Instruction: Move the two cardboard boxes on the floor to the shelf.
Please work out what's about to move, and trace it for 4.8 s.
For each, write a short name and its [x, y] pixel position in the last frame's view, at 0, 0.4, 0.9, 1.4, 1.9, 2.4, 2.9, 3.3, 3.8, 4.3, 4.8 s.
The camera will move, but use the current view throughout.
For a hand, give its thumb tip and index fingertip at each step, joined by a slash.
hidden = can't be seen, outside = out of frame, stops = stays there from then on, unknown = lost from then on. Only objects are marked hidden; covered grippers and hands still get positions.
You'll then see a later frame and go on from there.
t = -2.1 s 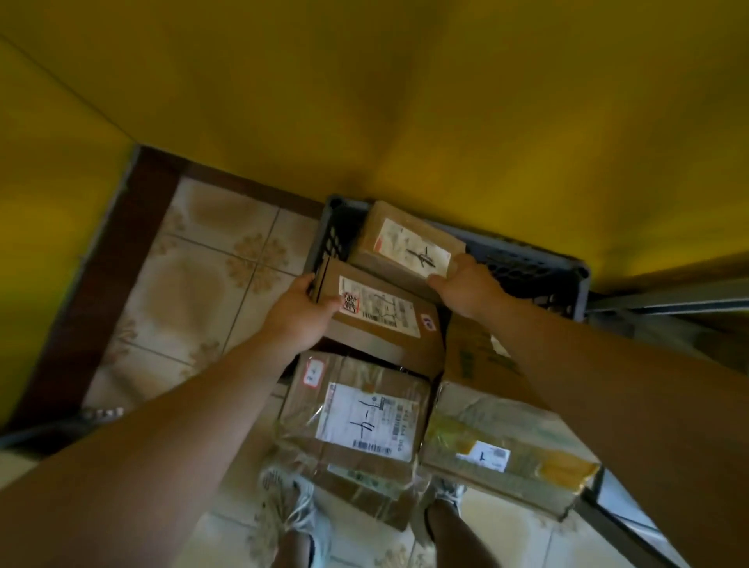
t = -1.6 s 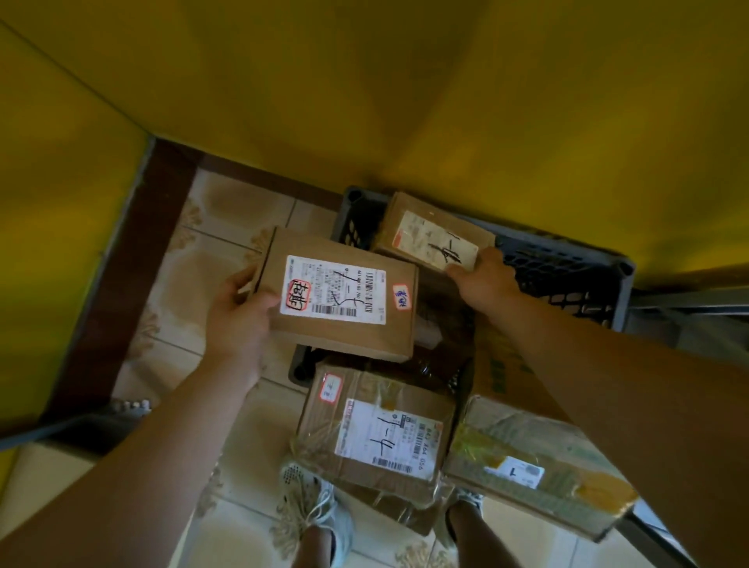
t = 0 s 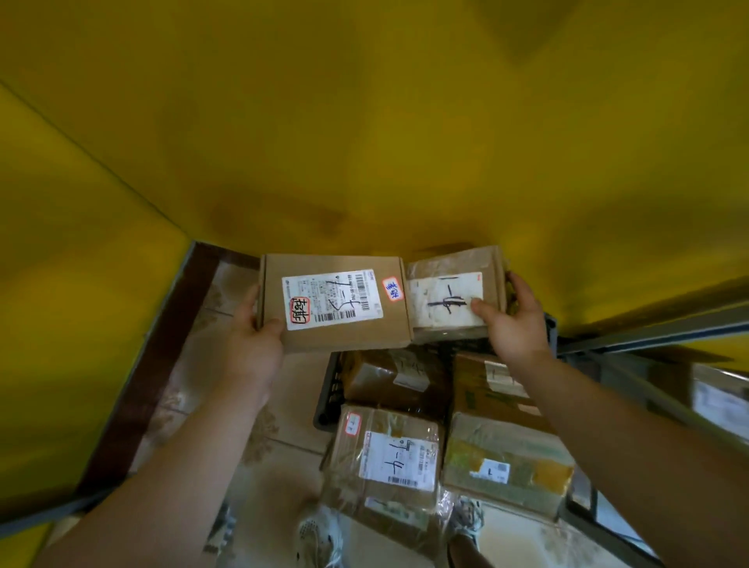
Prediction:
flat brown cardboard box marked 1-5: [335, 301] [201, 256] hidden hidden hidden hidden hidden hidden hidden hidden hidden
small taped cardboard box marked 1-4: [454, 294] [485, 349] hidden hidden hidden hidden hidden hidden hidden hidden hidden
left hand: [282, 315]/[276, 275] [64, 284]/[25, 235] unknown
right hand: [468, 295]/[506, 268] [575, 347]/[647, 257] unknown

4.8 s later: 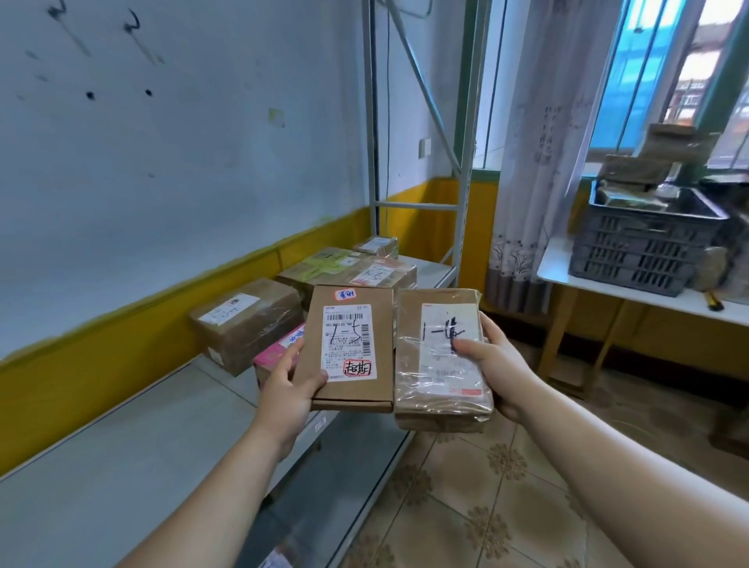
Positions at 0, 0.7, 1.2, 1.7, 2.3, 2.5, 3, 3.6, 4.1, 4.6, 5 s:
flat brown cardboard box marked 1-5: [349, 347] [181, 379] [33, 519] [82, 453] [329, 263] [404, 235] [431, 218] [419, 234] [416, 263] stops
small taped cardboard box marked 1-4: [441, 356] [277, 359] [193, 462] [207, 469] [154, 474] stops
left hand: [324, 368]/[305, 336] [164, 422]/[118, 408] outside [62, 504]/[5, 495] [316, 288]/[288, 266] [392, 255]/[368, 237] [421, 229]/[406, 218] [407, 241]/[395, 229] [401, 266]/[391, 257] [424, 284]/[406, 270] [425, 282]/[405, 270]
right hand: [449, 345]/[466, 310] [284, 340]/[284, 310] [191, 439]/[194, 399] [186, 425]/[201, 394] [365, 285]/[365, 273] [434, 259]/[433, 248] [453, 236]/[455, 229] [438, 258]/[436, 253] [441, 275]/[436, 265] stops

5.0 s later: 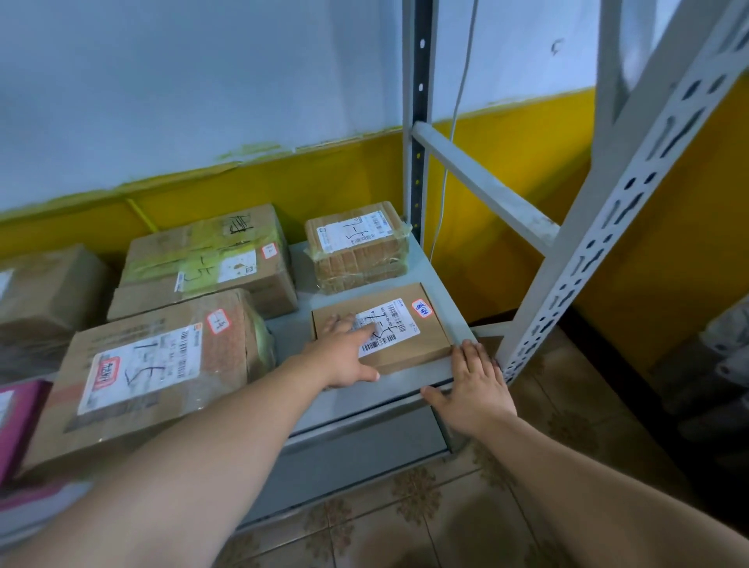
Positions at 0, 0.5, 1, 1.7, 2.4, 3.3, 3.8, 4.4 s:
flat brown cardboard box marked 1-5: [382, 329] [368, 358] hidden hidden hidden hidden hidden hidden
left hand: [377, 375]/[372, 319] [284, 368]/[282, 300] outside outside outside outside outside outside
right hand: [422, 379]/[457, 336] [329, 313]/[362, 261] outside outside outside outside outside outside

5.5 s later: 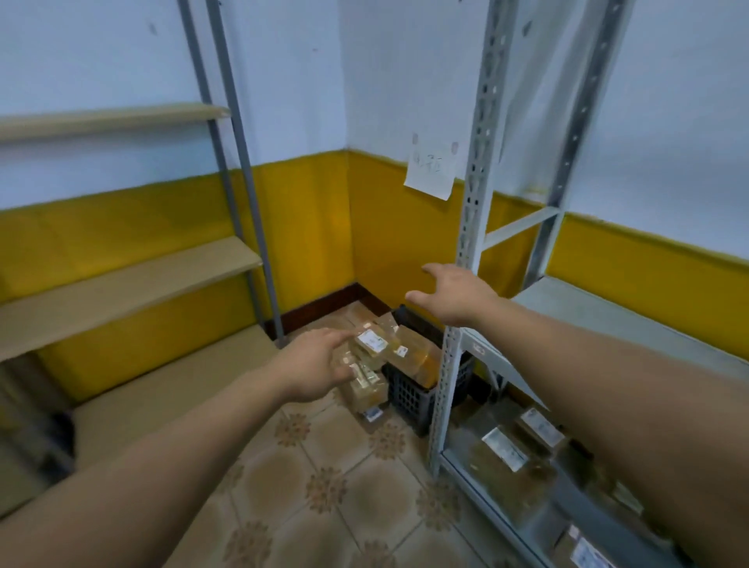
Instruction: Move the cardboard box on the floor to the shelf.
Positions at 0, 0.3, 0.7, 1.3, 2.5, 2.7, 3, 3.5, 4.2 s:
large cardboard box with green print and yellow tape: [414, 356] [414, 356] [414, 356] [414, 356] [415, 353] [416, 351] [417, 337] [406, 280] [349, 177]
left hand: [360, 370]/[356, 325] [334, 324]/[328, 296] [324, 296]/[325, 283] [358, 280]/[365, 275] [412, 333]/[412, 335] [411, 335]/[412, 334] [410, 324]/[413, 322] [393, 274]/[402, 267] [339, 197]/[347, 177]
right hand: [401, 290]/[423, 261] [365, 270]/[382, 251] [366, 263]/[382, 258] [405, 272]/[421, 279] [432, 346]/[436, 352] [432, 348]/[438, 349] [430, 335]/[442, 339] [418, 283]/[442, 286] [372, 192]/[401, 177]

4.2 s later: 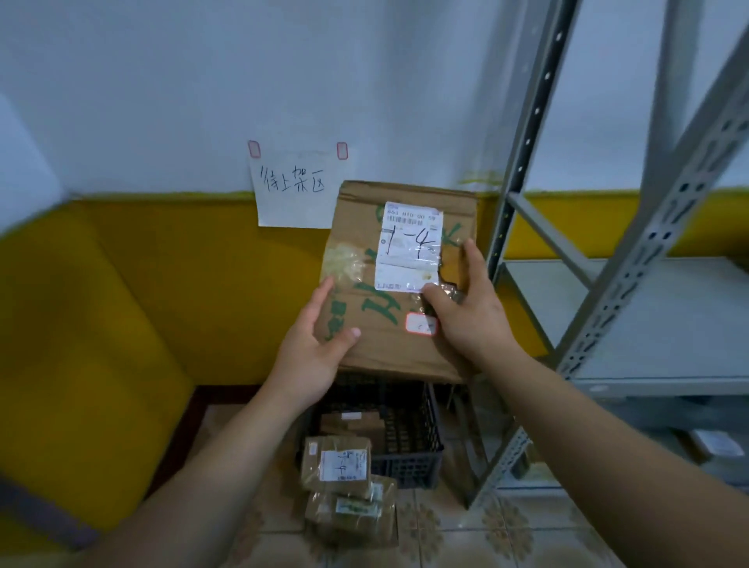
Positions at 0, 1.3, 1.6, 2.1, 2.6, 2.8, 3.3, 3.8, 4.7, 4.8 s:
large cardboard box with green print and yellow tape: [400, 279] hidden hidden outside outside outside outside outside outside outside
left hand: [356, 325]/[332, 274] outside outside outside outside outside outside outside outside outside

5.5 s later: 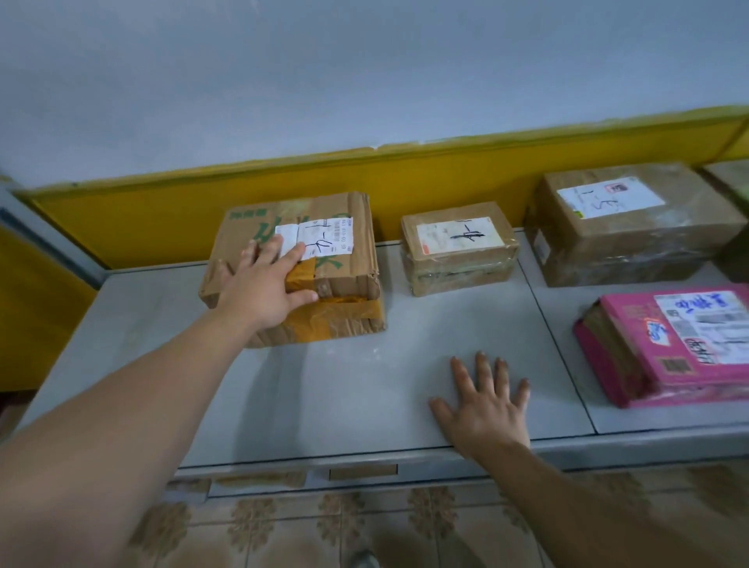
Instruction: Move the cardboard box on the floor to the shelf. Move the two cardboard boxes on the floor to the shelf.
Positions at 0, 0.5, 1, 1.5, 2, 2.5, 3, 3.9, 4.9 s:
large cardboard box with green print and yellow tape: [297, 262] [297, 242] [292, 251] [287, 255] [284, 268] [284, 268] hidden hidden hidden
left hand: [318, 287]/[300, 238] [315, 261]/[300, 217] [304, 271]/[294, 231] [306, 276]/[293, 231] [245, 397]/[213, 331] outside outside outside outside
right hand: [435, 392]/[458, 351] [434, 392]/[460, 351] [435, 392]/[460, 351] [435, 391]/[459, 351] [355, 362]/[369, 325] outside outside outside [29, 478]/[56, 450]

